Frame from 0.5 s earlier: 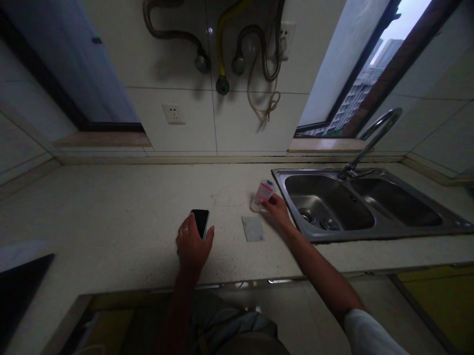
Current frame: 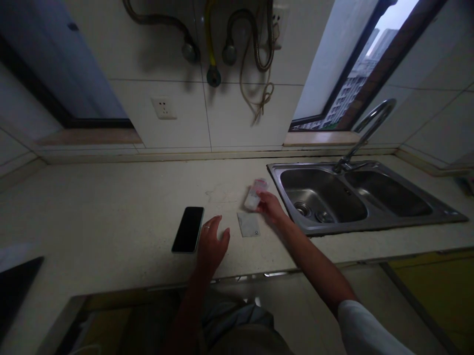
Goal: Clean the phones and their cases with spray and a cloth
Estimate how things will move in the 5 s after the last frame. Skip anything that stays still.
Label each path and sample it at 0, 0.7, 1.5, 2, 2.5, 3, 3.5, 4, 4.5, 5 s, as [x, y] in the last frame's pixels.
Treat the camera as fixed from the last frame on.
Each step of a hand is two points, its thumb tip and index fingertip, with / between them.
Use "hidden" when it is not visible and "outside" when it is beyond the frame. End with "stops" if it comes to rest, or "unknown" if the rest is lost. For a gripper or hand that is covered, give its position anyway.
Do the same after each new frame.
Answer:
white smartphone with black screen: [188, 229] [190, 225] [192, 228] [201, 231] [192, 232] [200, 236] [207, 239] [204, 233] [200, 236] [199, 238]
teal phone case: [189, 230] [192, 229] [195, 227] [204, 230] [196, 231] [203, 234] [210, 238] [207, 232] [204, 234] [203, 236]
small grey cleaning cloth: [248, 224] [248, 224] [248, 224] [248, 224] [248, 224] [246, 221] [241, 221] [229, 238] [229, 230] [229, 230]
left hand: [224, 229]/[221, 217] [199, 224]/[180, 212] [204, 225]/[174, 212] [210, 227]/[189, 217] [204, 229]/[180, 218] [211, 229]/[188, 218] [216, 231]/[204, 222] [201, 222]/[197, 219] [196, 223]/[194, 220] [193, 224]/[193, 222]
right hand: [257, 193]/[256, 192] [263, 198]/[272, 186] [224, 244]/[225, 229] [211, 239]/[208, 231] [248, 216]/[249, 208] [247, 226]/[247, 215] [243, 225]/[240, 218] [223, 239]/[220, 238] [220, 258]/[216, 253] [220, 260]/[218, 258]

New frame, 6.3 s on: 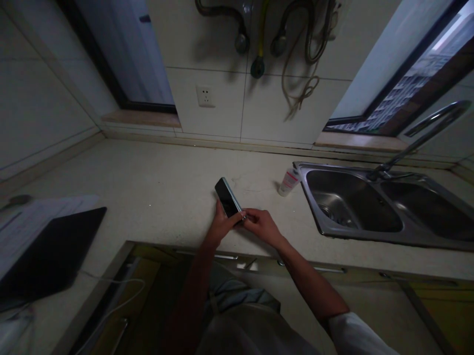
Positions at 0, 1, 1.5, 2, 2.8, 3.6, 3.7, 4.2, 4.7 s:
white smartphone with black screen: [229, 200] [222, 207] [215, 205] [208, 203] [202, 210] [204, 206] [198, 215] [202, 212] [202, 212]
translucent cleaner tube with pink label: [289, 181] [289, 181] [289, 181] [289, 181] [289, 181] [290, 182] [288, 182] [281, 199] [275, 207]
left hand: [243, 215]/[228, 198] [229, 225]/[230, 209] unknown
right hand: [240, 222]/[236, 219] [242, 216]/[234, 203] [249, 205]/[256, 199] [238, 210]/[246, 201] [242, 228]/[239, 215] [286, 185]/[291, 177] [285, 184]/[288, 180] [289, 200]/[287, 197] [281, 210]/[279, 203]

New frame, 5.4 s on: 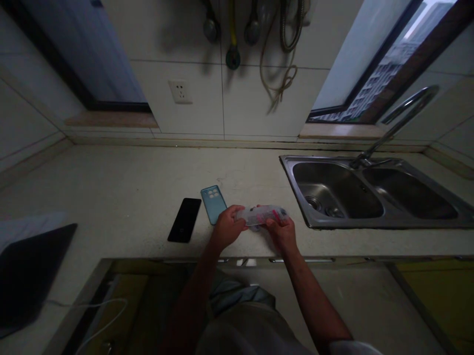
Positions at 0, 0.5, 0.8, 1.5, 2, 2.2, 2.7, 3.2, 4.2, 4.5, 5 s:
translucent cleaner tube with pink label: [261, 215] [266, 212] [266, 207] [270, 205] [285, 202] [295, 206] [281, 213] [272, 216] [280, 216] [275, 215] [270, 215]
small grey cleaning cloth: hidden hidden hidden [256, 224] [232, 220] [237, 235] [246, 226] [256, 220] [255, 218] stops
left hand: [244, 223]/[245, 210] [248, 216]/[247, 211] [244, 215]/[248, 203] [259, 235]/[259, 223] [226, 207]/[230, 209] [234, 214]/[235, 217] [240, 210]/[244, 209] [246, 204]/[257, 204] [244, 203]/[261, 200] [245, 203]/[259, 201] [243, 204]/[254, 204]
right hand: [266, 220]/[265, 210] [278, 210]/[276, 207] [280, 202]/[277, 199] [284, 203]/[281, 202] [293, 201]/[291, 196] [291, 210]/[299, 199] [269, 224]/[276, 203] [264, 226]/[266, 208] [270, 225]/[275, 208] [266, 226]/[268, 207] [260, 223]/[261, 209]

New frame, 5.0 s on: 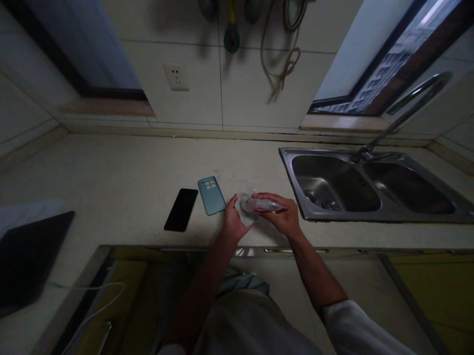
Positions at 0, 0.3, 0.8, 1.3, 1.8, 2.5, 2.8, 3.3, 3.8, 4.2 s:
translucent cleaner tube with pink label: [264, 205] [262, 205] [260, 201] [267, 194] [272, 191] [261, 202] [260, 197] [270, 181] [267, 179] [265, 176]
small grey cleaning cloth: [245, 210] [245, 210] [244, 209] [243, 207] [241, 207] [243, 213] [243, 211] [235, 211] [231, 210] [226, 214]
left hand: [239, 195]/[250, 195] [240, 195]/[251, 193] [239, 195]/[250, 191] [235, 193]/[246, 188] [237, 198]/[242, 192] [243, 200]/[245, 198] [241, 199]/[243, 199] [229, 199]/[238, 197] [225, 200]/[233, 195] [224, 203]/[226, 199]
right hand: [254, 213]/[256, 199] [253, 212]/[256, 198] [253, 209]/[256, 194] [263, 199]/[266, 187] [279, 189]/[277, 186] [254, 204]/[258, 190] [254, 202]/[258, 189] [262, 183]/[270, 173] unknown

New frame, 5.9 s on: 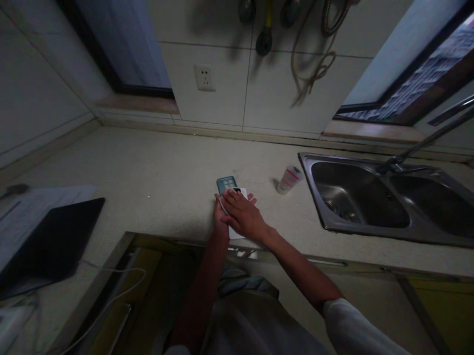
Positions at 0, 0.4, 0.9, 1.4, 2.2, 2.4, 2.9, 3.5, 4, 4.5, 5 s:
white smartphone with black screen: hidden [243, 220] [244, 222] [239, 213] [237, 214] [240, 214] [240, 209] [242, 223] [235, 214] stops
small grey cleaning cloth: [226, 203] [237, 201] [237, 202] [235, 228] [243, 214] [243, 209] [227, 214] [228, 205] [227, 225] [239, 209] [237, 232]
right hand: [222, 219]/[217, 200] [234, 220]/[236, 190] [237, 222]/[234, 195] [238, 259]/[228, 235] [243, 236]/[240, 210] [241, 227]/[245, 197] [225, 249]/[225, 215] [230, 224]/[225, 200] [233, 252]/[224, 230] [236, 234]/[234, 207] [249, 246]/[235, 234]

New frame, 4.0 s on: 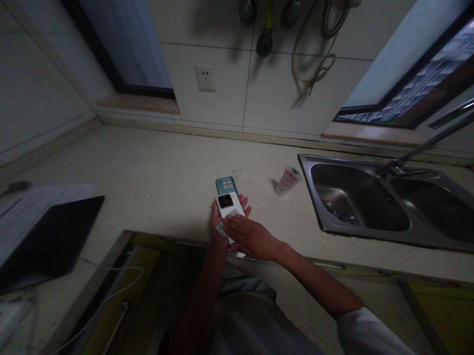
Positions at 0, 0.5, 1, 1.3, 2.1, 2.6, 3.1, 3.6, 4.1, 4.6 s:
white smartphone with black screen: [233, 215] [232, 216] [231, 217] [233, 216] [246, 228] [238, 210] [232, 207] [234, 212] [231, 216] [238, 224]
small grey cleaning cloth: [224, 226] [236, 210] [234, 233] [232, 218] [236, 220] [239, 221] [236, 213] [249, 231] [246, 227] [220, 209]
left hand: [214, 203]/[234, 195] [218, 199]/[237, 192] [216, 200]/[231, 198] [224, 199]/[233, 202] [224, 200]/[238, 195] [219, 197]/[239, 195] [214, 194]/[234, 192] [211, 195]/[232, 190] [208, 194]/[232, 197] [227, 197]/[234, 196]
right hand: [229, 253]/[221, 231] [233, 235]/[232, 208] [246, 247]/[231, 235] [239, 243]/[232, 214] [228, 228]/[223, 204] [242, 256]/[228, 231] [234, 259]/[223, 229] [263, 242]/[250, 234] [256, 233]/[244, 228] [228, 216]/[216, 212]

